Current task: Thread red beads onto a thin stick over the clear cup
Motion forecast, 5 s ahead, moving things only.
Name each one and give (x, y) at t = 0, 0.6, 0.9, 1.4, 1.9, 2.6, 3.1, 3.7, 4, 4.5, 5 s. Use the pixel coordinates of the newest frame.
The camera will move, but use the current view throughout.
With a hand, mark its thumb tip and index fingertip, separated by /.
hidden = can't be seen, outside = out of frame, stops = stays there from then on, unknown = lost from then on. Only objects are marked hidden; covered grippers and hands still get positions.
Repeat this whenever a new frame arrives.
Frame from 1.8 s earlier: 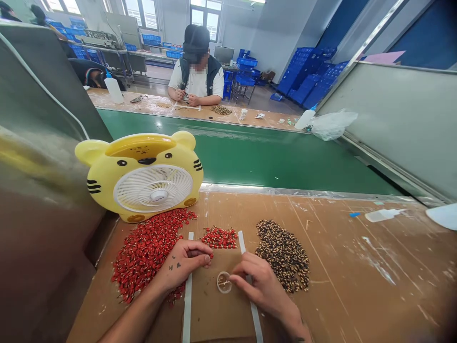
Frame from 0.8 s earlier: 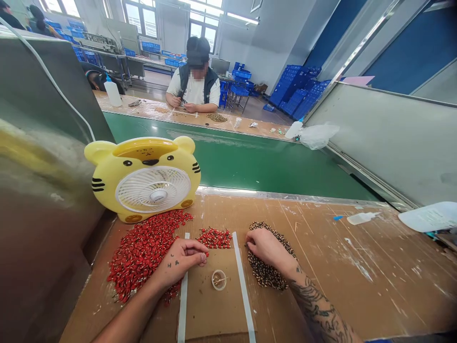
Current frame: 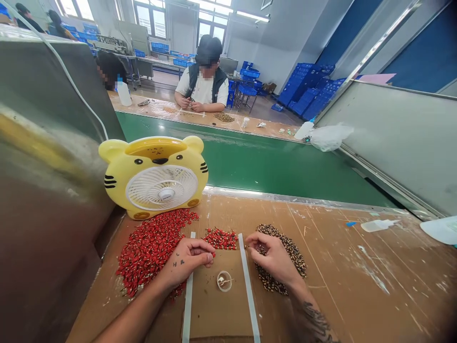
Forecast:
red bead: (214, 254) (214, 252) (213, 253) (214, 253) (214, 252) (240, 236) (236, 238) hidden hidden hidden hidden
black and gold bead: (246, 247) (216, 252) hidden hidden hidden hidden hidden hidden hidden hidden hidden
left hand: (215, 257)/(215, 255) (216, 255)/(216, 252) (214, 256)/(215, 253) (215, 256)/(217, 254) (211, 255)/(215, 255) (191, 239)/(198, 236) (189, 242)/(189, 249) (190, 241)/(190, 249) (193, 249)/(193, 256) (193, 249)/(195, 254) (196, 244)/(199, 248)
right hand: (251, 247)/(246, 249) (220, 255)/(216, 258) (220, 255)/(214, 259) (220, 256)/(214, 259) (217, 254)/(215, 256) (243, 238)/(240, 238) (240, 241)/(236, 241) (235, 268)/(233, 270) (232, 270)/(229, 272) (230, 274)/(229, 277) (228, 278)/(230, 282)

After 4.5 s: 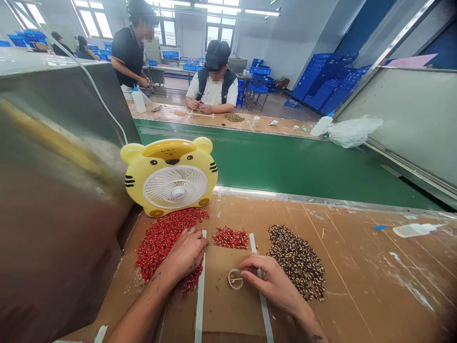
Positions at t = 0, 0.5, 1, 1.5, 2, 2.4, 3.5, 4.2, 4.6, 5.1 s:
thin wooden stick: (237, 278) (236, 277) (233, 276) (234, 277) (235, 276) (240, 257) (237, 274) stops
red bead: hidden (210, 240) (216, 245) (216, 243) (223, 251) (226, 255) (225, 254) stops
black and gold bead: hidden hidden hidden hidden hidden hidden hidden (255, 247) (228, 250) hidden
left hand: (204, 246)/(206, 251) (206, 241)/(210, 245) (215, 245)/(216, 243) (218, 245)/(216, 241) (224, 253)/(224, 249) (227, 257)/(228, 255) (228, 258)/(227, 254) (228, 257)/(227, 254) (227, 256)/(227, 252) (225, 256)/(227, 253)
right hand: (241, 272)/(240, 275) (239, 276)/(241, 281) (234, 275)/(240, 283) (235, 273)/(244, 284) (235, 270)/(246, 283) (250, 251)/(256, 266) (247, 262)/(252, 272) (258, 248)/(254, 252) (233, 254)/(228, 256) (231, 255)/(227, 259)

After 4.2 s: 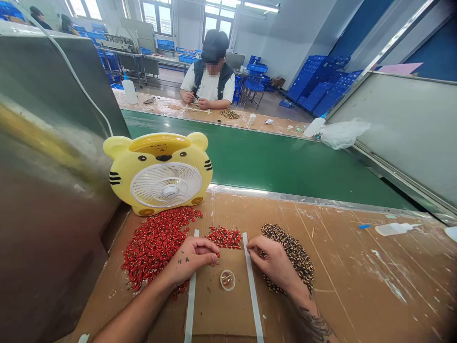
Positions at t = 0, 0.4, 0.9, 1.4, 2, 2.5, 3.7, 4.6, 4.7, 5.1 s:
red bead: (218, 255) (218, 253) (219, 253) (219, 253) (244, 243) (242, 243) hidden hidden hidden hidden
black and gold bead: (248, 247) (221, 252) hidden hidden hidden hidden hidden hidden hidden hidden
left hand: (221, 259)/(220, 255) (219, 257)/(220, 253) (217, 257)/(219, 255) (217, 256)/(219, 257) (198, 242)/(204, 240) (194, 242)/(197, 250) (196, 243)/(198, 251) (189, 233)/(196, 231) (193, 236)/(199, 233) (212, 248)/(212, 247)
right hand: (250, 248)/(247, 252) (226, 255)/(220, 258) (224, 257)/(220, 260) (222, 255)/(220, 257) (248, 243)/(247, 243) (246, 244)/(243, 244) (232, 274)/(230, 278) (229, 280)/(232, 287) (227, 281)/(232, 287) (228, 275)/(231, 282)

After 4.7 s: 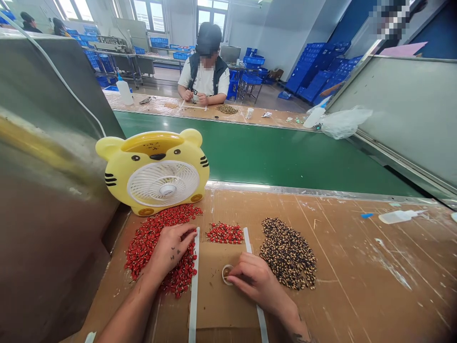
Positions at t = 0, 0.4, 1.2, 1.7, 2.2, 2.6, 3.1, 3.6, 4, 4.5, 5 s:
thin wooden stick: (226, 275) (227, 274) (228, 271) (227, 274) (237, 260) (229, 251) (225, 250) (228, 251) (230, 273) stops
left hand: (193, 233)/(199, 230) (212, 244)/(213, 243) (216, 250)/(216, 245) (216, 251)/(215, 245) (217, 251)/(217, 245) (220, 254)/(219, 248) (220, 254)/(219, 248) (219, 254)/(218, 248) (218, 252)/(217, 247) stops
right hand: (229, 275)/(234, 281) (230, 270)/(233, 276) (230, 267)/(240, 277) (230, 267)/(239, 279) (246, 256)/(250, 265) (240, 249)/(240, 258) (235, 247)/(236, 257) (241, 248)/(246, 262) (247, 259)/(252, 265) (264, 247)/(261, 253) (260, 246)/(257, 249)

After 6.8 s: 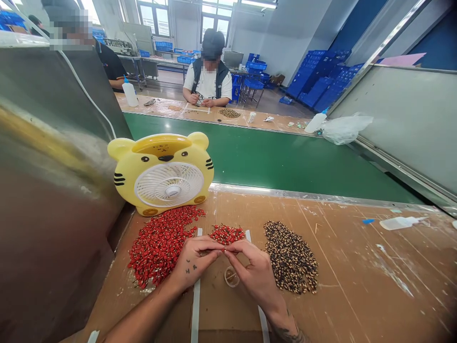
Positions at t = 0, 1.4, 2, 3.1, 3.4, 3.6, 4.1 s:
red bead: (224, 249) (246, 241) hidden hidden hidden hidden hidden
red bead: hidden hidden hidden (215, 244) (218, 248) (220, 251) (222, 252)
left hand: (221, 251)/(228, 251) (194, 233)/(198, 237) (195, 231)/(200, 235) (215, 245)/(219, 245) (219, 251)/(220, 247) (221, 255)/(222, 251) (223, 257)/(224, 252)
right hand: (229, 252)/(226, 254) (250, 242)/(247, 246) (247, 257)/(246, 261) (236, 272)/(236, 280) (236, 274)/(240, 285) stops

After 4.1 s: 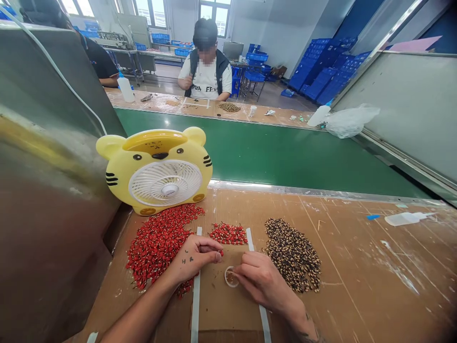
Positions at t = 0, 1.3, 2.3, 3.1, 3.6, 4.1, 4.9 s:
thin wooden stick: (231, 272) (231, 255) (233, 276) stops
red bead: (221, 252) (222, 254) (221, 253) (223, 253) (224, 252) (224, 254) (243, 235)
black and gold bead: hidden hidden hidden (240, 253) (226, 251) hidden hidden
left hand: (222, 257)/(224, 252) (224, 256)/(224, 252) (223, 255)/(222, 252) (224, 257)/(224, 253) (225, 254)/(226, 253) (224, 256)/(226, 255) (195, 238)/(198, 241)
right hand: (237, 272)/(242, 285) (241, 255)/(242, 266) (270, 251)/(266, 252) (247, 255)/(240, 259) (229, 255)/(226, 256) (229, 255)/(225, 257) (247, 236)/(244, 237)

